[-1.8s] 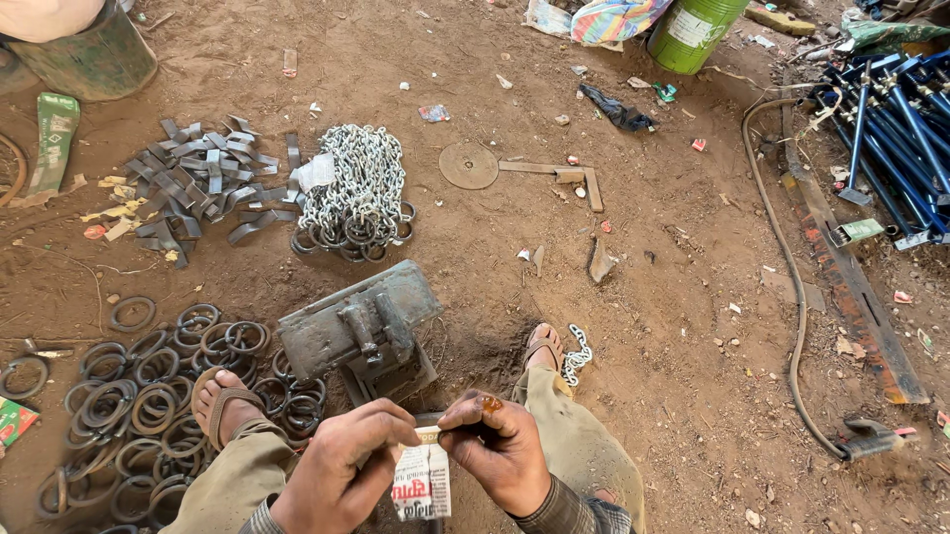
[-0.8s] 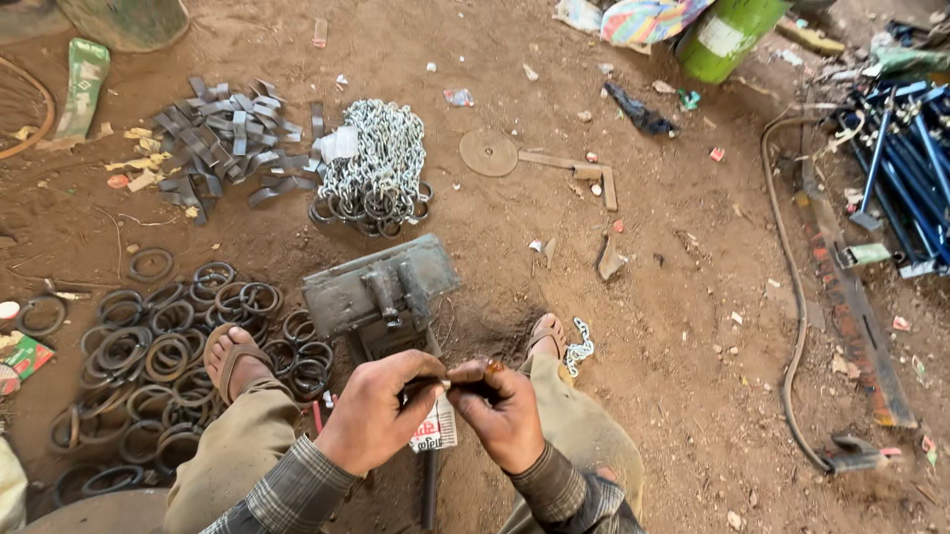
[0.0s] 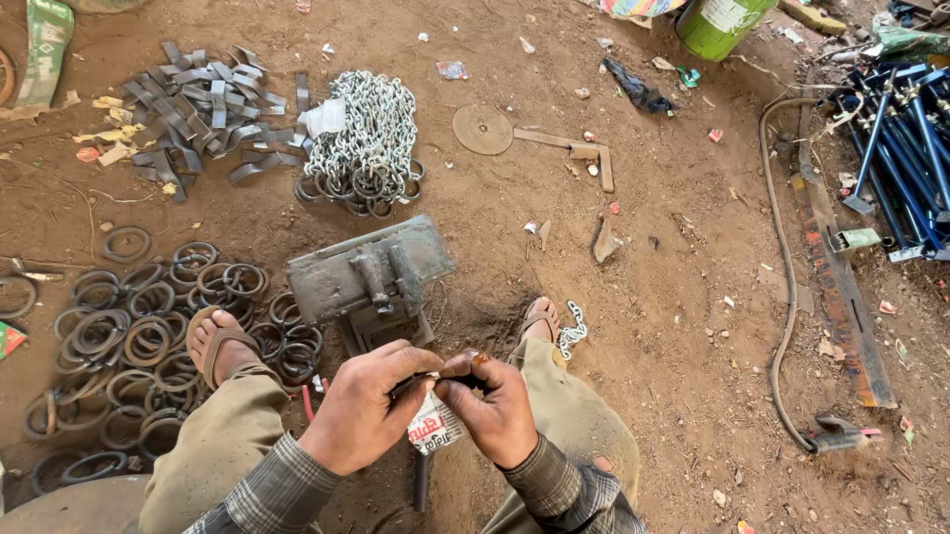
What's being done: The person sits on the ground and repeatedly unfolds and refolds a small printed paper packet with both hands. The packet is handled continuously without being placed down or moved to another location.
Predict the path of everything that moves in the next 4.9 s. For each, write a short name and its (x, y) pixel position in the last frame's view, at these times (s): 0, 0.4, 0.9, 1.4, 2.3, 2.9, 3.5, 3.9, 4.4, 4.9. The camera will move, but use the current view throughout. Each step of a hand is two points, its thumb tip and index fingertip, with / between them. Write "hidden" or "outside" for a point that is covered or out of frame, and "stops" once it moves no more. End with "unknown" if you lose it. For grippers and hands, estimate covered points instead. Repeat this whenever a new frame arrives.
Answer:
small printed paper packet: (433, 420) (439, 421) (439, 427) (438, 420) (439, 415) (439, 412) (439, 408) (441, 403) (450, 393) (448, 407)
left hand: (426, 384)/(435, 363) (429, 384)/(432, 366) (424, 392)/(425, 378) (427, 390)/(425, 378) (427, 354)/(424, 343) (430, 388)/(423, 381) (432, 390)/(422, 381) (429, 390)/(423, 379) (427, 390)/(418, 379) (417, 402)/(417, 379)
right hand: (440, 388)/(438, 381) (439, 388)/(441, 382) (440, 395)/(438, 386) (435, 392)/(438, 383) (438, 338)/(439, 334) (440, 388)/(442, 380) (444, 387)/(445, 380) (447, 382)/(447, 377) (460, 374)/(456, 375) (460, 390)/(459, 390)

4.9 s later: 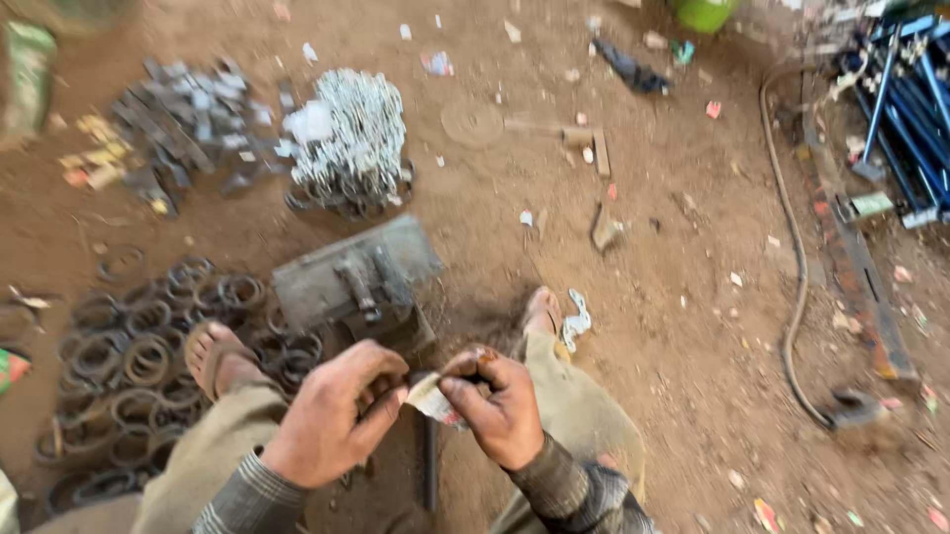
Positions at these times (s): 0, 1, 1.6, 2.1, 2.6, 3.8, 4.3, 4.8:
small printed paper packet: (435, 400) (431, 424) hidden hidden (426, 362) (434, 423) (436, 429) (429, 430)
left hand: (401, 397)/(399, 374) (412, 401)/(408, 387) (417, 351)/(416, 338) (417, 321)/(413, 311) (403, 350)/(398, 341) (425, 401)/(418, 389) (426, 405)/(423, 388) (428, 404)/(426, 389)
right hand: (447, 382)/(446, 383) (425, 397)/(427, 387) (460, 336)/(484, 284) unknown

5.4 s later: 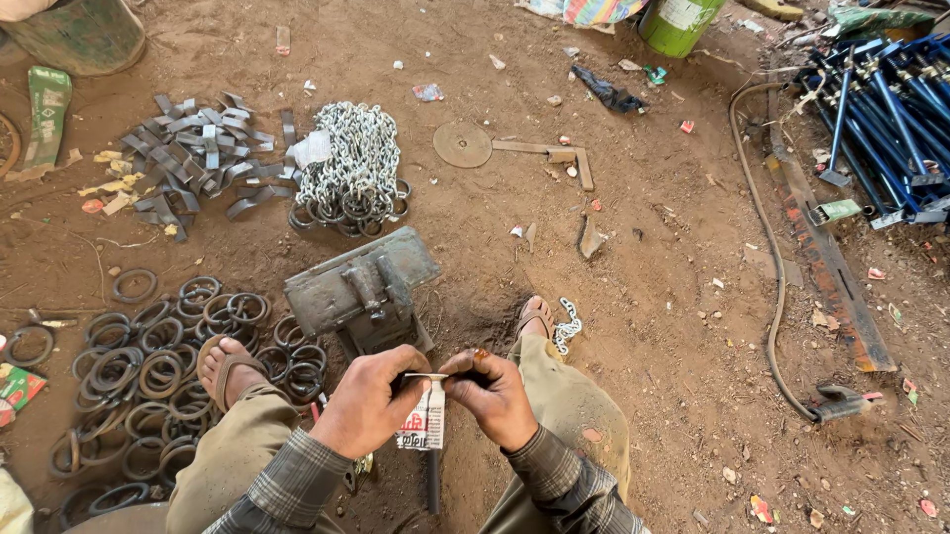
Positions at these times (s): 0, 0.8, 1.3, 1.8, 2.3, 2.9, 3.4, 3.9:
small printed paper packet: (423, 414) (435, 409) (430, 408) (432, 400) (432, 399) (449, 389) (446, 417) (442, 453)
left hand: (427, 384)/(420, 373) (421, 387)/(434, 370) (416, 390)/(430, 379) (402, 382)/(417, 374) (426, 376)/(422, 369) (449, 381)/(442, 373) unknown
right hand: (447, 386)/(444, 374) (463, 381)/(460, 372) (462, 386)/(454, 380) (460, 379)/(463, 365) (469, 373)/(462, 358) (436, 362)/(441, 353) (446, 433)/(452, 421) (452, 413)/(453, 406)

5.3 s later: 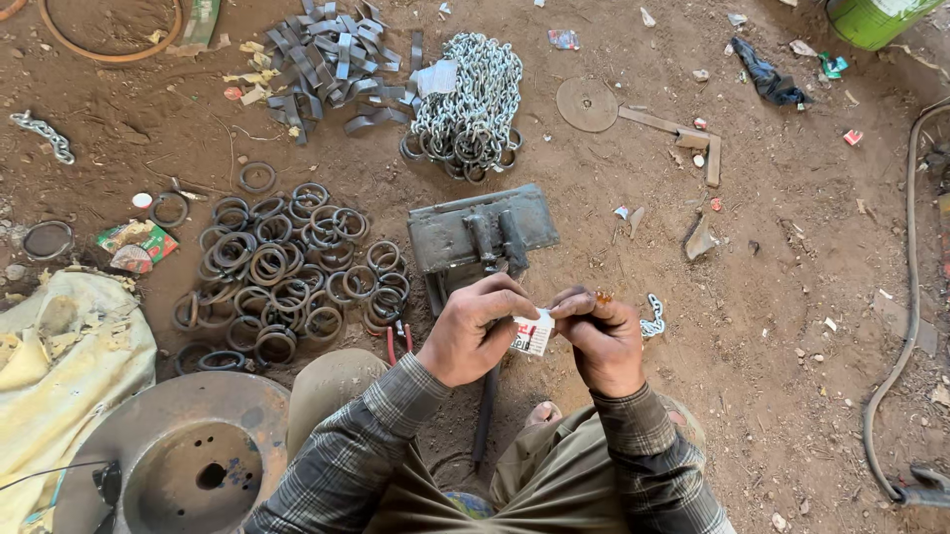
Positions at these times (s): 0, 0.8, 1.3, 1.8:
small printed paper packet: (531, 332) (525, 317) stops
left hand: (512, 322)/(532, 314) (518, 311)/(525, 288) (512, 312)/(527, 303) (516, 314)/(528, 295)

